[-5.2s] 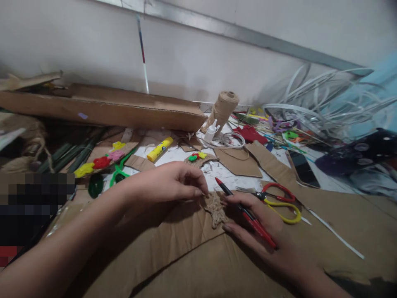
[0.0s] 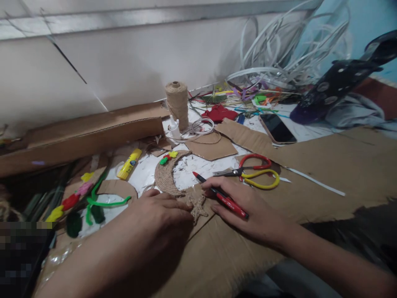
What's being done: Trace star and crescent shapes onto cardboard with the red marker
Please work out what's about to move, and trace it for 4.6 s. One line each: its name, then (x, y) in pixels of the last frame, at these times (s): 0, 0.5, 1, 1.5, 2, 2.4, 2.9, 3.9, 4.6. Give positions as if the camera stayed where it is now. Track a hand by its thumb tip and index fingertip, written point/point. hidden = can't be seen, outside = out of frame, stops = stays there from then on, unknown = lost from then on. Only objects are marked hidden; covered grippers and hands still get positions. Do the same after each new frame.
twine-wrapped star: (197, 202) (196, 203) (195, 204) (192, 206) (174, 224) (170, 219) (180, 221) hidden (167, 186)
right hand: (217, 204)/(202, 190) (215, 203)/(202, 190) (217, 204)/(202, 190) (215, 203)/(202, 190) (215, 204)/(202, 191) (214, 203)/(201, 189) (213, 203)/(202, 187) (212, 203)/(204, 191) (199, 195)/(206, 196)

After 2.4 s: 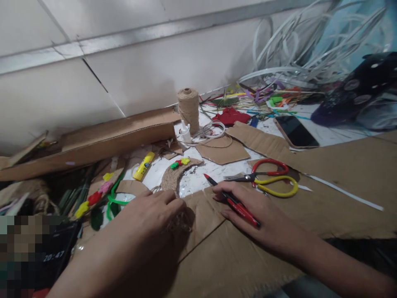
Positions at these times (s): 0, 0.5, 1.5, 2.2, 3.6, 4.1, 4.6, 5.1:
twine-wrapped star: (181, 220) (191, 222) hidden (180, 187) stops
left hand: (172, 220)/(181, 223) (182, 222)/(189, 220) unknown
right hand: (225, 208)/(212, 192) (224, 207)/(213, 190) (223, 208)/(214, 195) (210, 199)/(216, 199) (212, 206)/(219, 209) (211, 199)/(218, 203) (212, 198)/(220, 201) (214, 196)/(223, 201)

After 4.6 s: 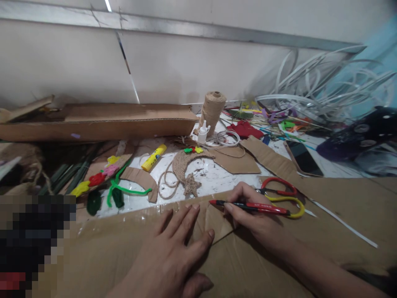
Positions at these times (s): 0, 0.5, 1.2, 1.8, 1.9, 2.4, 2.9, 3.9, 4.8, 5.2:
red marker pen: (249, 207) (253, 206) (258, 208) (261, 205) (262, 206) (266, 203) (267, 206) (248, 208) (319, 151) (241, 177)
long corrugated cardboard scrap: (209, 225) (209, 225) (209, 225) (209, 225) (209, 225) (209, 225) (209, 225) (206, 229) (355, 203) (334, 187)
left hand: (196, 279)/(212, 234) (198, 276)/(213, 232) (196, 277)/(212, 234) (195, 272)/(213, 231) (195, 273)/(213, 232) (197, 269)/(213, 231) (196, 263)/(213, 229) (198, 231)/(192, 218) (156, 221)/(158, 213) (187, 217)/(186, 219)
right hand: (224, 203)/(231, 208) (227, 202)/(235, 209) (232, 204)/(240, 211) (236, 204)/(244, 210) (237, 203)/(245, 210) (238, 200)/(248, 208) (240, 203)/(249, 209) (219, 218)/(214, 207) (309, 158)/(300, 154) (249, 173)/(244, 174)

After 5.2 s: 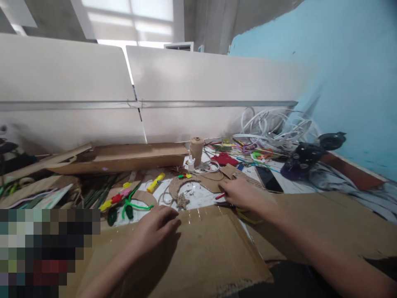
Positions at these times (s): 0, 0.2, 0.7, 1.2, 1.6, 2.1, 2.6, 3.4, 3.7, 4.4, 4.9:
red marker pen: (222, 196) (222, 199) (227, 193) (221, 203) (222, 202) (221, 201) (202, 284) (229, 214) (216, 220) (215, 223) (214, 224)
twine-wrapped star: (182, 201) (182, 201) (182, 201) (177, 194) stops
twine-wrapped crescent with flowers: (174, 186) (174, 186) (174, 186) (168, 183) stops
small angular cardboard piece: (211, 182) (211, 182) (211, 182) (210, 184) (210, 190) (211, 189) (192, 242) (196, 247) stops
left hand: (177, 219)/(178, 224) (179, 218)/(179, 222) (178, 219)/(185, 206) (174, 209)/(177, 198) (174, 208)/(177, 196) (177, 230)/(182, 220) (172, 254)/(181, 232) (180, 286)/(190, 249) (181, 287)/(191, 249) outside/(191, 254) outside/(190, 254)
right hand: (227, 192)/(224, 194) (228, 189)/(223, 192) (228, 184)/(222, 185) (224, 191)/(220, 194) (223, 194)/(222, 196) (222, 196)/(221, 195) (198, 253)/(194, 250) (221, 206)/(213, 211) (200, 217)/(202, 224) (196, 222)/(205, 227) (197, 220)/(204, 229)

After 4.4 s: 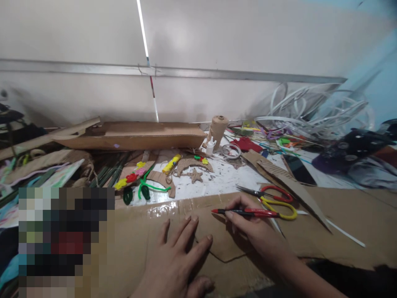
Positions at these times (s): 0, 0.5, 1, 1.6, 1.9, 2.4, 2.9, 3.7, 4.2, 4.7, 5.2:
red marker pen: (246, 213) (244, 213) (244, 213) (242, 212) (243, 213) (244, 213) (245, 214) (245, 214) (245, 217) (245, 224) (248, 214)

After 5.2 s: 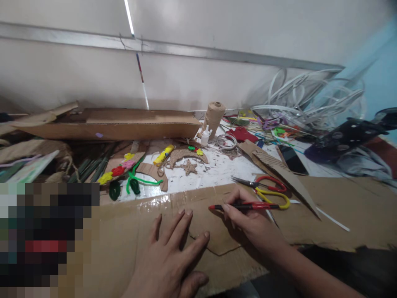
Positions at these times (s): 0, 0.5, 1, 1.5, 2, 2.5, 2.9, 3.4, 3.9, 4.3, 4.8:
red marker pen: (243, 207) (241, 207) (243, 208) (256, 214) (267, 219) (245, 230) (247, 231) (247, 236) (250, 234) (247, 239) (259, 231)
left hand: (197, 268)/(208, 234) (197, 269)/(208, 233) (196, 265)/(208, 233) (197, 266)/(208, 233) (198, 265)/(208, 233) (197, 265)/(212, 236) (198, 267)/(213, 238) (199, 266)/(216, 236) (196, 267)/(218, 238) (196, 267)/(216, 236) (197, 265)/(216, 242)
right hand: (222, 202)/(230, 212) (218, 202)/(226, 211) (221, 204)/(229, 213) (233, 211)/(241, 219) (242, 214)/(249, 222) (219, 225)/(227, 235) (218, 226)/(229, 235) (220, 232)/(228, 242) (222, 230)/(230, 240) (218, 236)/(228, 245) (232, 223)/(240, 235)

